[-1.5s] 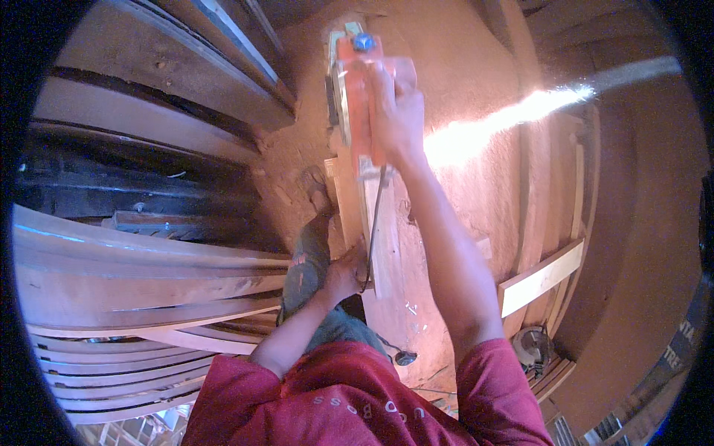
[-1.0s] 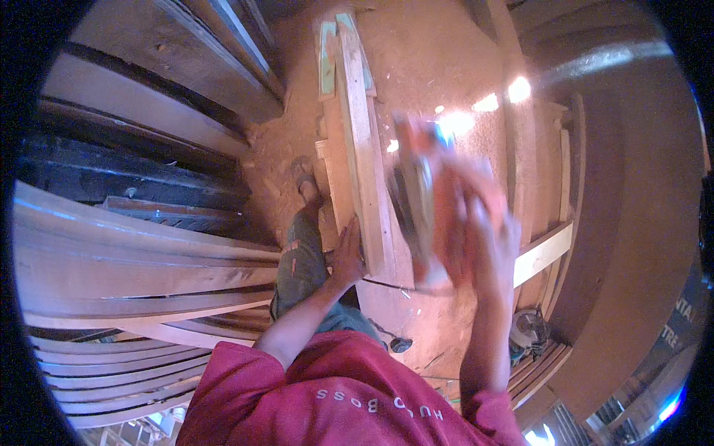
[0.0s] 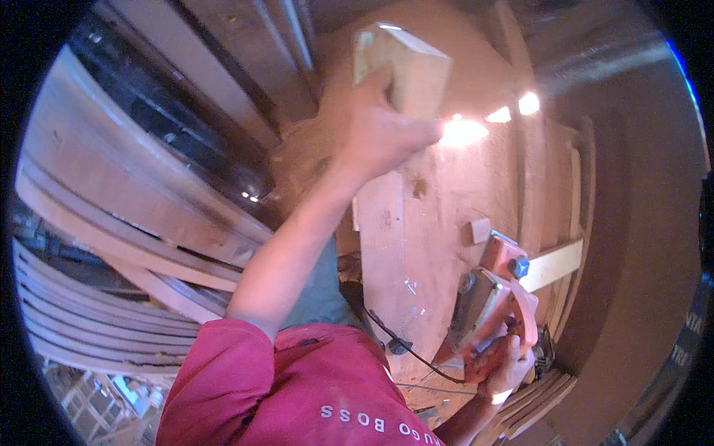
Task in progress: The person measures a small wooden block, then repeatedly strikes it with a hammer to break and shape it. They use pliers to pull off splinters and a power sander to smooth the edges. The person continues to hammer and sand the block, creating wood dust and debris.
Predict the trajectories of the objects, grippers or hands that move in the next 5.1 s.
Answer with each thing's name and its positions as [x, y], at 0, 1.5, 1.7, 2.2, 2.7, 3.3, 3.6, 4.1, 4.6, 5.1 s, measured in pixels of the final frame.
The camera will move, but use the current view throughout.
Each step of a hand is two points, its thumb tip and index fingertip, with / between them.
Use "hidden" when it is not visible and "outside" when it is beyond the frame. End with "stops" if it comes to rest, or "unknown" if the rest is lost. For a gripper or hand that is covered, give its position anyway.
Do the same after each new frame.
orange electric hand planer with blue knob: [493, 310] [394, 254] [392, 223] [394, 134] [392, 59] [455, 254] [469, 366] [483, 375] [463, 347] [392, 257]
long pale wooden plank: [407, 72] [374, 151] [375, 143] [374, 136] [368, 179] [376, 148] [377, 149] [382, 185] [374, 138] [370, 144]
left hand: [441, 126]/[410, 83] [372, 224]/[367, 205] [380, 232]/[380, 213] [373, 259]/[368, 229] [369, 255]/[366, 236] [382, 118]/[358, 105] [389, 129]/[377, 100] [387, 214]/[393, 219] [374, 149]/[381, 155] [372, 237]/[367, 196]
right hand: [516, 336]/[503, 338] [395, 295]/[390, 290] [392, 262]/[390, 257] [395, 153]/[398, 146] [399, 45]/[396, 54] [481, 272]/[471, 276] [484, 380]/[473, 380] [498, 399]/[485, 394] [477, 371]/[462, 376] [403, 290]/[395, 284]

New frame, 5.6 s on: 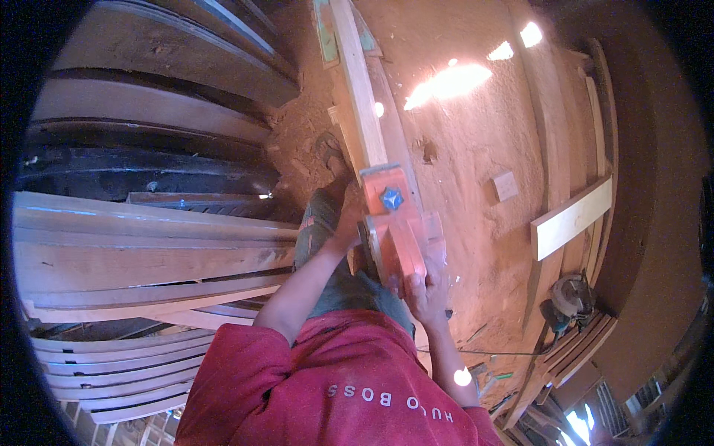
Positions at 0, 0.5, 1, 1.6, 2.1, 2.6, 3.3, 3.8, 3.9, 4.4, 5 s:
orange electric hand planer with blue knob: [399, 231] [368, 94] [361, 62] [397, 233] [366, 96] outside [398, 250] [382, 170] [376, 142] [347, 17] [499, 258]
long pale wooden plank: [361, 117] [354, 105] [359, 144] [357, 120] [352, 111] [360, 124] [358, 122] [355, 103] [352, 97] [357, 125] [357, 115]
left hand: [387, 220]/[383, 192] [389, 231]/[378, 187] [390, 218]/[373, 179] [380, 228]/[376, 197] [387, 235]/[375, 191] [386, 235]/[368, 184] [380, 222]/[370, 192] [383, 218]/[379, 194] [385, 225]/[378, 194] [384, 235]/[365, 186] [393, 232]/[373, 181]
right hand: [407, 274]/[404, 263] [375, 96]/[376, 96] [357, 47]/[362, 40] [404, 281]/[402, 269] [369, 98]/[373, 96] outside [401, 298]/[403, 283] [388, 209]/[388, 196] [382, 168]/[387, 152] outside/[345, 7] [514, 285]/[513, 280]

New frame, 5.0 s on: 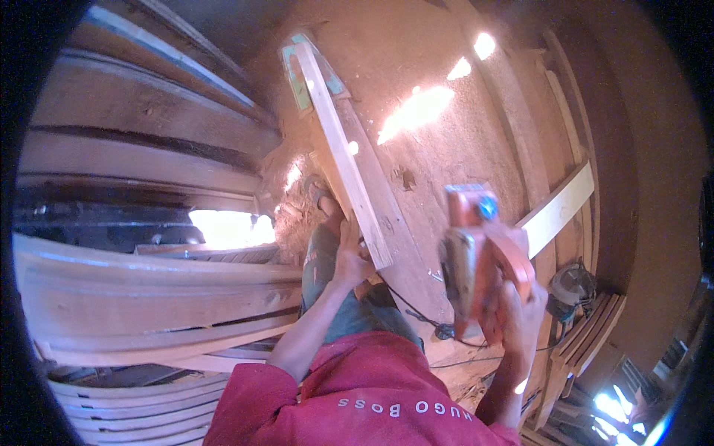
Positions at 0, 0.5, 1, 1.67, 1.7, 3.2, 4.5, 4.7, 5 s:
orange electric hand planer with blue knob: [483, 262] [509, 304] [500, 292] [479, 285] [472, 284] [389, 230] [329, 102] [317, 57] [351, 134]
long pale wooden plank: [339, 156] [323, 128] [339, 112] [364, 161] [361, 161] [348, 164] [348, 169] [351, 150] [353, 181]
left hand: [387, 258]/[362, 215] [363, 183]/[314, 124] [394, 178]/[330, 124] [412, 254]/[375, 208] [409, 254]/[372, 209] [389, 251]/[373, 217] [391, 260]/[366, 219] [391, 262]/[365, 217] [383, 237]/[371, 216]
right hand: [501, 283]/[501, 280] [531, 332]/[526, 330] [530, 322]/[526, 314] [507, 319]/[496, 328] [497, 316]/[486, 327] [396, 256]/[397, 237] [334, 90]/[336, 92] [312, 35]/[322, 44] [347, 123]/[350, 113]

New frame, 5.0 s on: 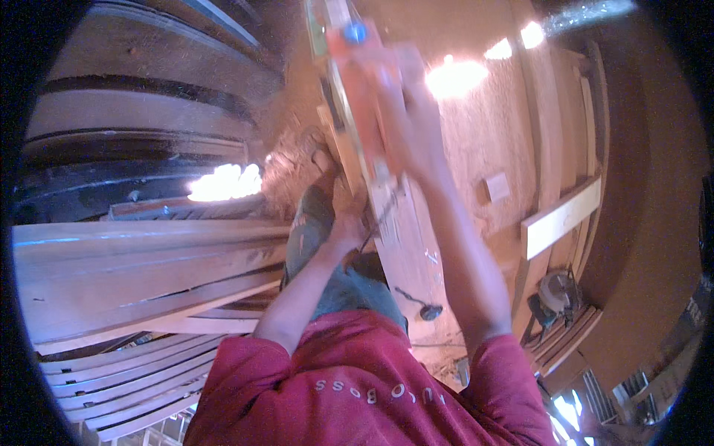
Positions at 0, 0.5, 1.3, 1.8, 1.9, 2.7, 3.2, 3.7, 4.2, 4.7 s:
orange electric hand planer with blue knob: [370, 98] [402, 260] [362, 89] outside outside [397, 224] [468, 316] [477, 304] [480, 293] [475, 291]
long pale wooden plank: [357, 145] [352, 127] [342, 109] [351, 118] [354, 115] [352, 113] [367, 122] [374, 79] [376, 100] [382, 151]
left hand: [382, 211]/[372, 186] [375, 222]/[366, 191] [376, 234]/[366, 196] [381, 238]/[373, 197] [379, 236]/[372, 197] [380, 222]/[370, 192] [396, 225]/[361, 175] [432, 177]/[380, 80] [451, 199]/[357, 91] [439, 241]/[393, 142]
right hand: [370, 86]/[373, 71] [406, 311]/[406, 297] [359, 92]/[372, 79] outside outside [398, 258]/[398, 233] [477, 353]/[464, 352] [496, 343]/[478, 339] [499, 334]/[493, 329] [482, 342]/[494, 324]

